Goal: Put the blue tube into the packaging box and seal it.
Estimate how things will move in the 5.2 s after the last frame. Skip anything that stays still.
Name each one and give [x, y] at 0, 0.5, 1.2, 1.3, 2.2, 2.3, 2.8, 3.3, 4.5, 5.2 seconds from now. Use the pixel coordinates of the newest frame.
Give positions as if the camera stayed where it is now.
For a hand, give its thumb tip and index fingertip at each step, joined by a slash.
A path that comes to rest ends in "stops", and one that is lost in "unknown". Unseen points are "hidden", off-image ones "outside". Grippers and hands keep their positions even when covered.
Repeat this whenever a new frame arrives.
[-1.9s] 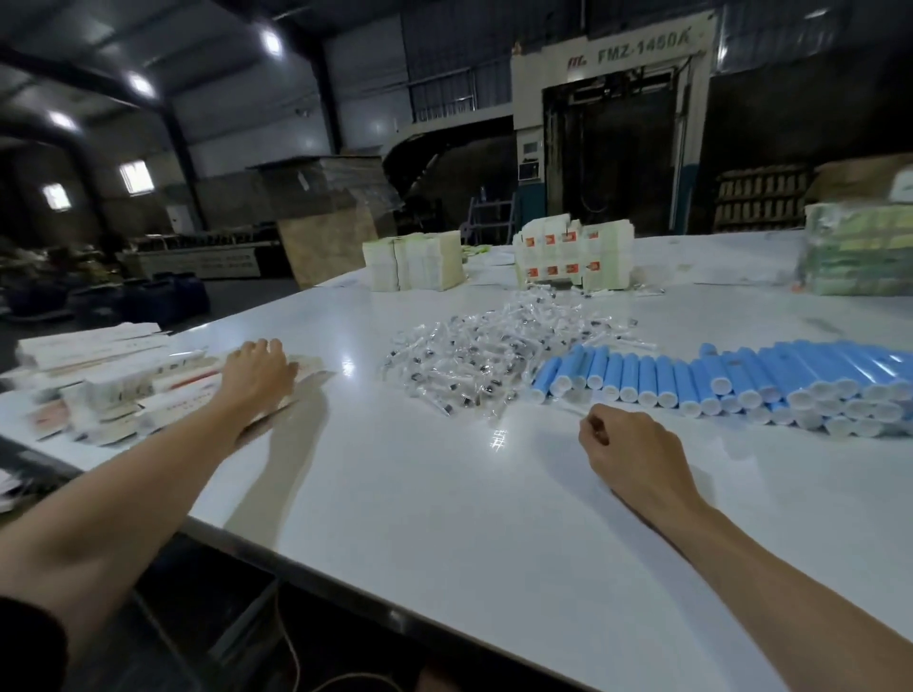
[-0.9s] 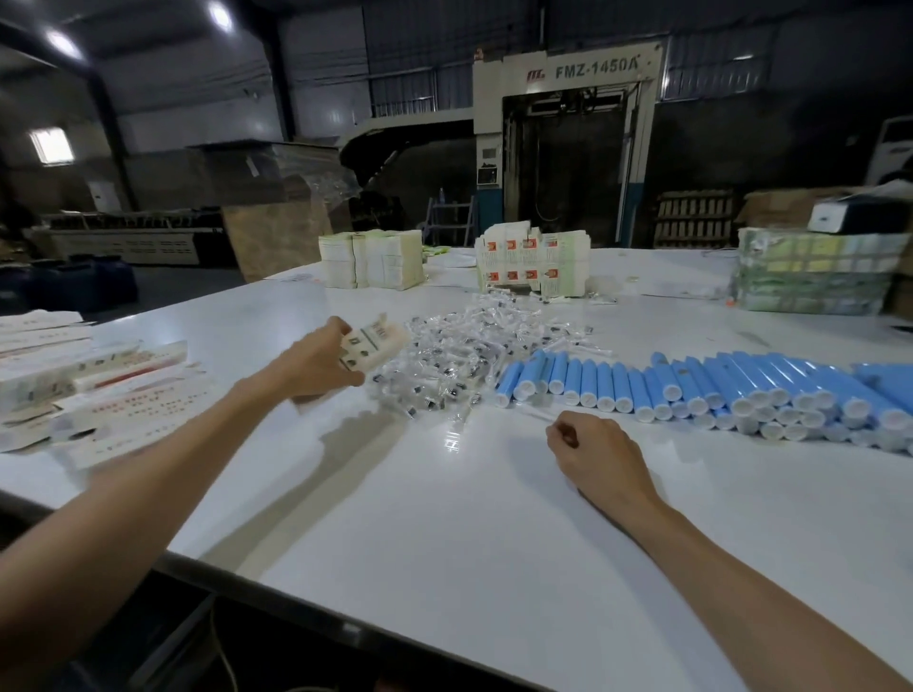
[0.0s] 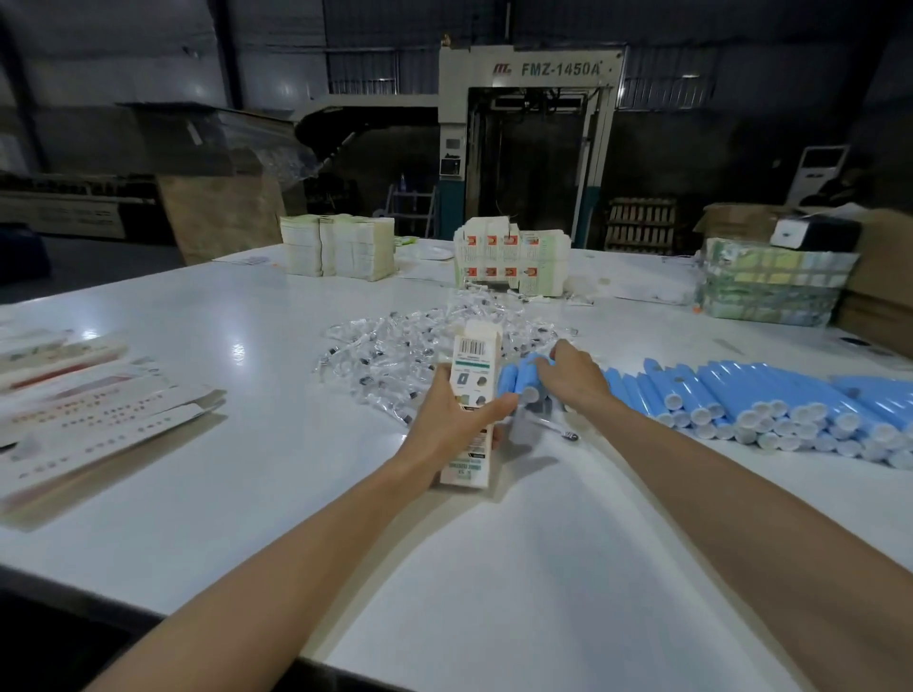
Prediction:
white printed packaging box: [472, 407] [502, 409] [517, 424] [514, 426] [474, 396] [476, 397] [499, 403] [500, 404] [511, 411] [520, 422]
blue tube: [529, 375] [528, 361] [575, 288] [571, 299] hidden hidden hidden hidden hidden hidden
brush head in clear wrapper: [552, 427] [552, 427] [552, 427] [552, 427] [546, 414] [546, 412] [597, 313] [525, 292] hidden hidden
left hand: [516, 395]/[477, 369] [503, 382]/[509, 372] [530, 404]/[525, 383] [530, 405]/[528, 385] [479, 367]/[476, 358] [483, 369]/[479, 359] [508, 381]/[510, 362] [515, 380]/[516, 361] [523, 388]/[511, 356] [534, 396]/[513, 332]
right hand: [542, 356]/[554, 365] [528, 366]/[536, 371] [579, 282]/[581, 284] [569, 293]/[578, 293] [542, 400]/[544, 391] [540, 415]/[545, 411] [596, 307]/[603, 295] [525, 273]/[536, 260] [529, 371]/[538, 324] [537, 374]/[535, 343]

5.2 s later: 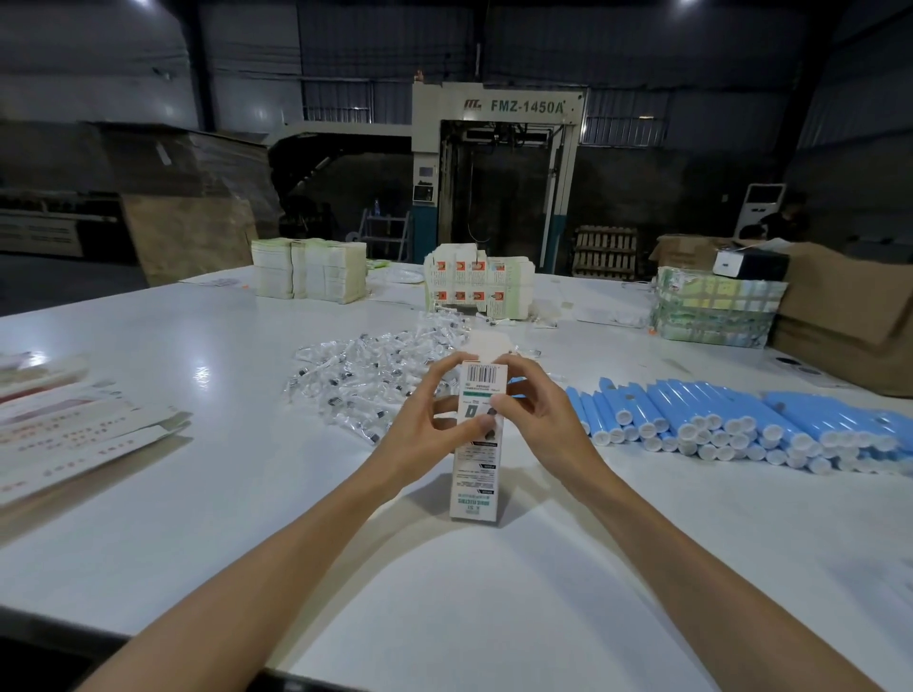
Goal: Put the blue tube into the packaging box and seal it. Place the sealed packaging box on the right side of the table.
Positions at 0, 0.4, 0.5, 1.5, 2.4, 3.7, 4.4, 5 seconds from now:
white printed packaging box: [479, 438] [483, 447] [490, 451] [489, 465] [497, 476] [515, 464] outside outside
left hand: [492, 413]/[472, 354] [496, 423]/[474, 363] [504, 429]/[482, 367] [508, 437]/[484, 370] [484, 392]/[485, 378] [492, 421]/[481, 386] [621, 517]/[637, 521] [642, 532]/[670, 521]
right hand: [495, 393]/[493, 364] [513, 369]/[511, 354] [527, 360]/[526, 349] [514, 370]/[510, 369] [506, 394]/[501, 383] [522, 399]/[490, 411] outside outside

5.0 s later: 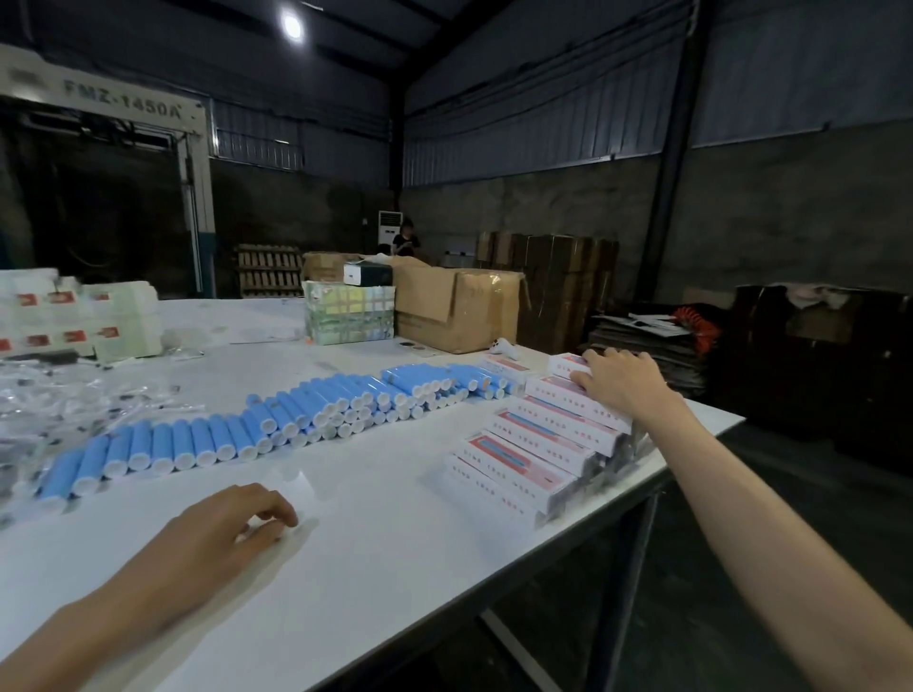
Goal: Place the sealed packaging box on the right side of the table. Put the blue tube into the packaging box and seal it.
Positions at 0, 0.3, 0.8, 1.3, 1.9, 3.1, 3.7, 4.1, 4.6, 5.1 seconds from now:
white printed packaging box: hidden hidden hidden hidden hidden outside [71, 481] [80, 496] [101, 488] [114, 497]
blue tube: hidden hidden hidden hidden [250, 413] [250, 413] [250, 413] [248, 408] [254, 414] [198, 336]
left hand: [280, 521]/[298, 500] [273, 528]/[293, 513] [220, 508]/[240, 506] [21, 562]/[42, 555] unknown
right hand: [576, 371]/[590, 366] [573, 374]/[589, 353] [306, 388]/[311, 398] [110, 519]/[136, 542] [72, 547]/[110, 564] [70, 555]/[101, 574] [126, 512]/[133, 538] [255, 397]/[269, 396] [266, 424]/[260, 412] [206, 360]/[193, 357]

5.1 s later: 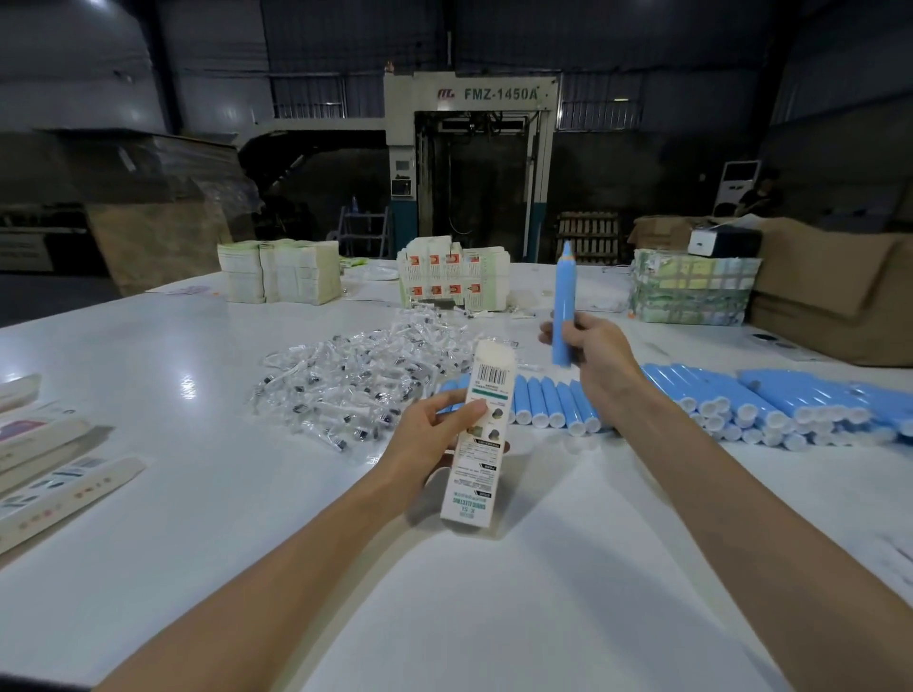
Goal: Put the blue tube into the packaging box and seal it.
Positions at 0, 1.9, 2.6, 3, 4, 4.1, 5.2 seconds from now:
white printed packaging box: [481, 438] [414, 409] [454, 420] [469, 430] [473, 435] [474, 438] [487, 471]
brush head in clear wrapper: hidden hidden [542, 294] [486, 321] hidden hidden hidden
left hand: [480, 406]/[482, 396] [399, 377]/[413, 373] [455, 394]/[449, 379] [473, 399]/[464, 379] [478, 396]/[452, 341] [479, 398]/[459, 345] [496, 420]/[492, 374]
right hand: [562, 328]/[549, 323] [408, 407]/[413, 437] [538, 292]/[557, 276] [479, 314]/[494, 297] [489, 387]/[489, 354] [488, 387]/[487, 358] [515, 374]/[507, 375]

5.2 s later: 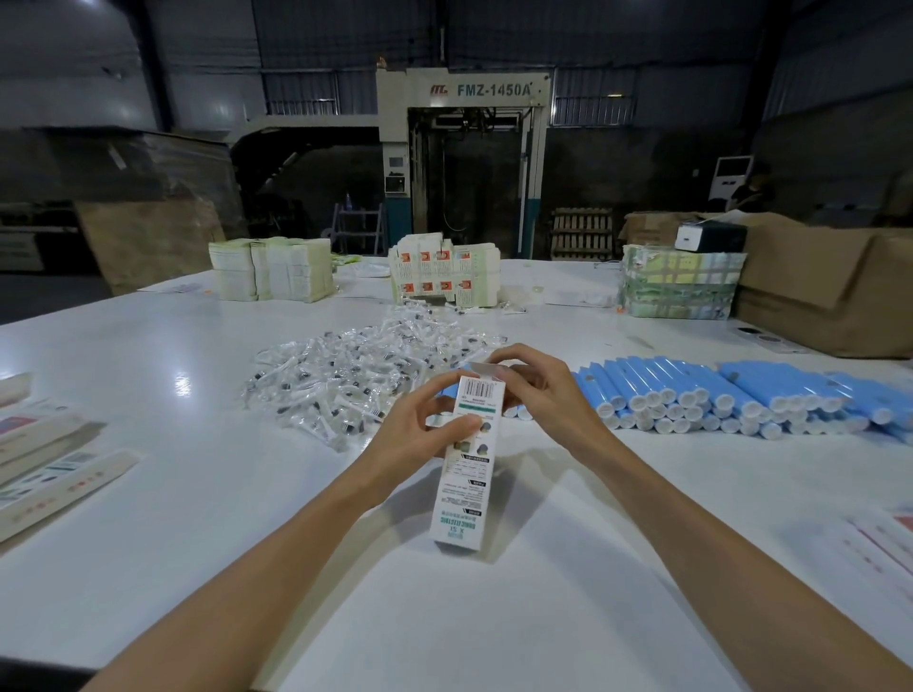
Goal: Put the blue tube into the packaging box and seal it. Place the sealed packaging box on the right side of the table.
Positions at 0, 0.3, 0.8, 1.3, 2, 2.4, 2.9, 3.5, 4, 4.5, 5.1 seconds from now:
white printed packaging box: [469, 461] [467, 460] [470, 464] [468, 464] [480, 456] [488, 445] [767, 426] outside outside outside hidden
left hand: [477, 411]/[474, 367] [475, 414]/[467, 370] [484, 419]/[467, 362] [450, 381]/[448, 372] [452, 381]/[451, 375] [448, 383]/[448, 376] [505, 471]/[526, 463] [497, 477]/[503, 468] [492, 476]/[505, 479] [495, 464]/[520, 466] [467, 443]/[478, 445]
right hand: [497, 367]/[489, 368] [489, 362]/[482, 371] [489, 374]/[485, 379] [471, 387]/[464, 375] [476, 375]/[472, 357] [492, 391]/[461, 418] [731, 402]/[746, 409] outside outside [761, 362]/[779, 390] [494, 431]/[493, 449]

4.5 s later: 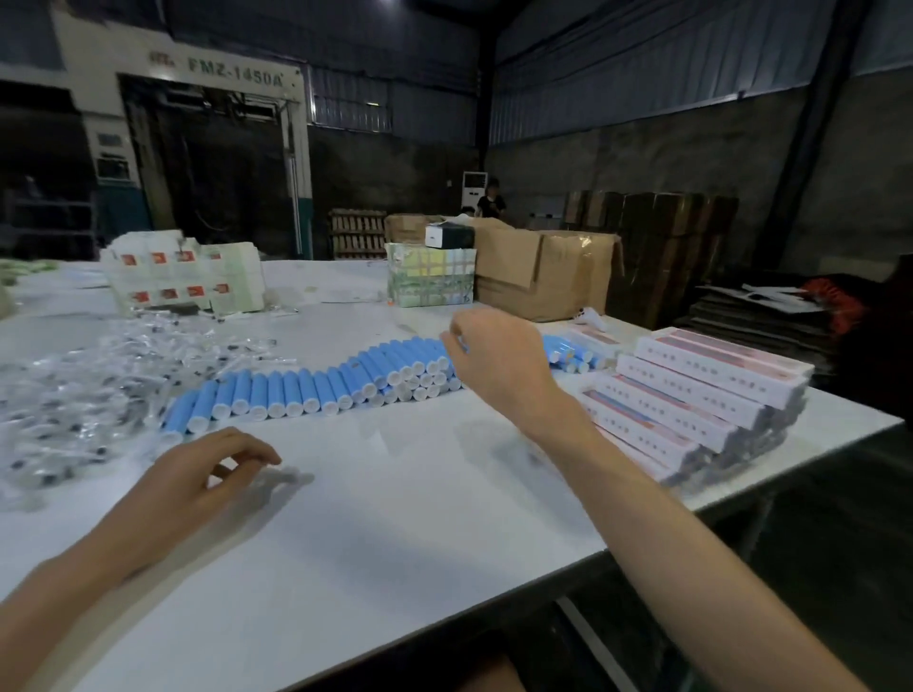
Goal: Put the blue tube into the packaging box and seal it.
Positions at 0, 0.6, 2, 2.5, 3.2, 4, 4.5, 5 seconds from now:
white printed packaging box: outside outside outside [34, 446] [35, 444] [55, 459] [49, 476] [49, 469]
blue tube: hidden hidden hidden hidden [228, 395] [222, 361] [162, 306] [131, 340]
left hand: [251, 465]/[276, 459] [215, 453]/[230, 452] [47, 409]/outside [38, 377]/[80, 417] [65, 406]/[83, 407] [121, 413]/[118, 400] [135, 416]/[134, 404] [125, 410]/[123, 397]
right hand: [451, 326]/[466, 345] [249, 433]/[251, 452] [220, 455]/[224, 474] [235, 426]/[233, 441] [241, 407]/[237, 414] [221, 360]/[240, 335] [145, 311]/[164, 299] [120, 349]/[122, 353]

